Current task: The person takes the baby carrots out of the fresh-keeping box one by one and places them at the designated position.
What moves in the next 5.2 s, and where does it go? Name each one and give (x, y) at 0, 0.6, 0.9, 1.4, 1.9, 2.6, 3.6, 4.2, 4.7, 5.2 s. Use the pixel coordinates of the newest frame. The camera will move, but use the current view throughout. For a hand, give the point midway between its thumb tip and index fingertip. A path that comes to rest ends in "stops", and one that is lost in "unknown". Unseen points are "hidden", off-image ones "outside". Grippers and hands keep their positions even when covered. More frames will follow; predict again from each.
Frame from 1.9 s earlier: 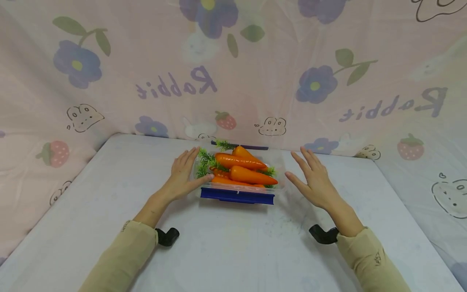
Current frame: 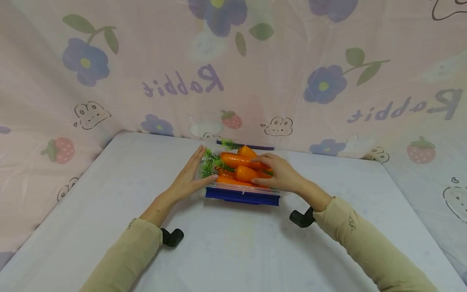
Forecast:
orange carrot with green leaves: (254, 176) (254, 175) (254, 176) (253, 175) (252, 176) (252, 173) (258, 162) (265, 157) (274, 156) (285, 160)
right hand: (253, 173) (247, 174) (247, 175) (247, 174) (247, 174) (248, 170) (255, 161) (262, 153) (271, 152) (283, 155)

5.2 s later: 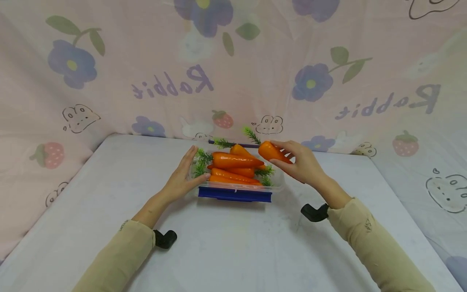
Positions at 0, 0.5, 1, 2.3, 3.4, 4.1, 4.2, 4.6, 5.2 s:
orange carrot with green leaves: (276, 157) (293, 159) (305, 159) (304, 165) (299, 165) (300, 169) stops
right hand: (273, 153) (284, 155) (293, 156) (299, 161) (299, 162) (299, 164) stops

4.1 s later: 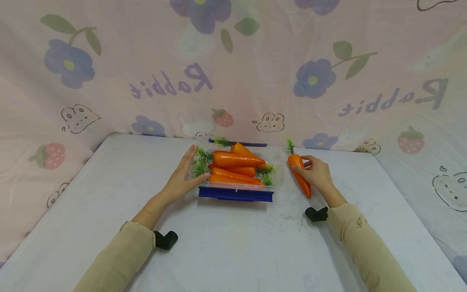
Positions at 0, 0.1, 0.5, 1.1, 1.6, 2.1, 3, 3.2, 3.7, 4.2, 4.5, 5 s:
orange carrot with green leaves: (300, 172) (300, 172) (299, 173) (299, 174) (298, 181) stops
right hand: (301, 163) (301, 163) (302, 162) (304, 161) (308, 159) (312, 156) (310, 149) (305, 148) (297, 149) (287, 150) (279, 151) (269, 153)

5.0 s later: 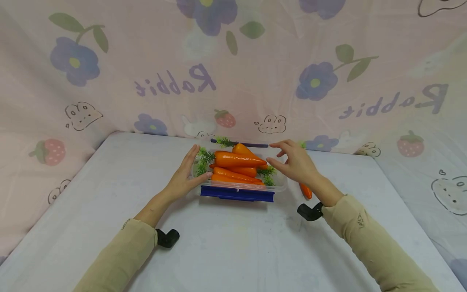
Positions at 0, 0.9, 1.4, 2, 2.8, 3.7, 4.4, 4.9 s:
right hand: (271, 154) (254, 160) (249, 162) (244, 164) (243, 164) (244, 167) (248, 166) (253, 166)

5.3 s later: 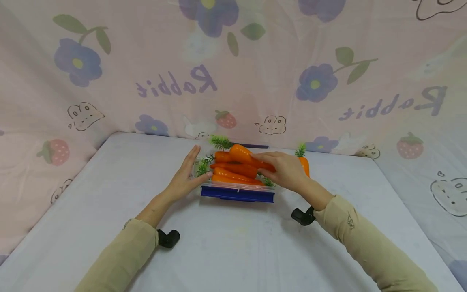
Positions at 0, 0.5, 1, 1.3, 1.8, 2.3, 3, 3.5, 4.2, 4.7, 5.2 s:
orange carrot with green leaves: (250, 158) (255, 158) (267, 154) (272, 154) (280, 154) (289, 155) (299, 158) (307, 160) (320, 165) (323, 168) (322, 170)
right hand: (257, 165) (264, 163) (275, 162) (280, 161) (287, 161) (296, 162) (306, 165) (316, 167) (327, 173) (330, 176) (328, 178)

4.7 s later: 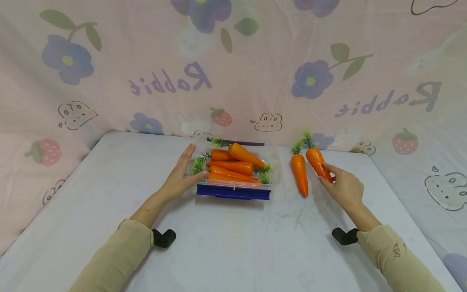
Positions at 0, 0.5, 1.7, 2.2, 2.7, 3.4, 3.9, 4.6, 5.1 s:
right hand: (326, 173) (324, 175) (318, 176) (321, 173) (323, 168) (315, 166) (306, 164) (293, 160) (288, 159)

